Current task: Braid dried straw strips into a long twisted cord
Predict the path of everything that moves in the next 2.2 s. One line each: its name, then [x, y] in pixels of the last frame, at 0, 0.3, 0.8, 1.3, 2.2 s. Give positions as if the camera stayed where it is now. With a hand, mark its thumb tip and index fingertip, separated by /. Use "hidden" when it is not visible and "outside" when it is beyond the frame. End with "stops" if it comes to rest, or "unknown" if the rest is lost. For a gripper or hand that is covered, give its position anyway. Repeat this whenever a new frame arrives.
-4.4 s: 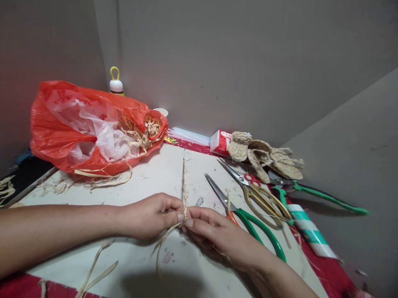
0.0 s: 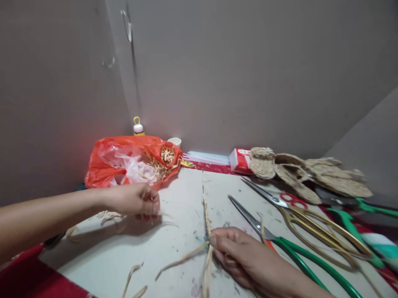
tangled dried straw strip: hidden hidden hidden [162, 213] [165, 203]
left hand: [161, 210]/[156, 212] [164, 214]/[165, 217] [166, 220]/[165, 224] unknown

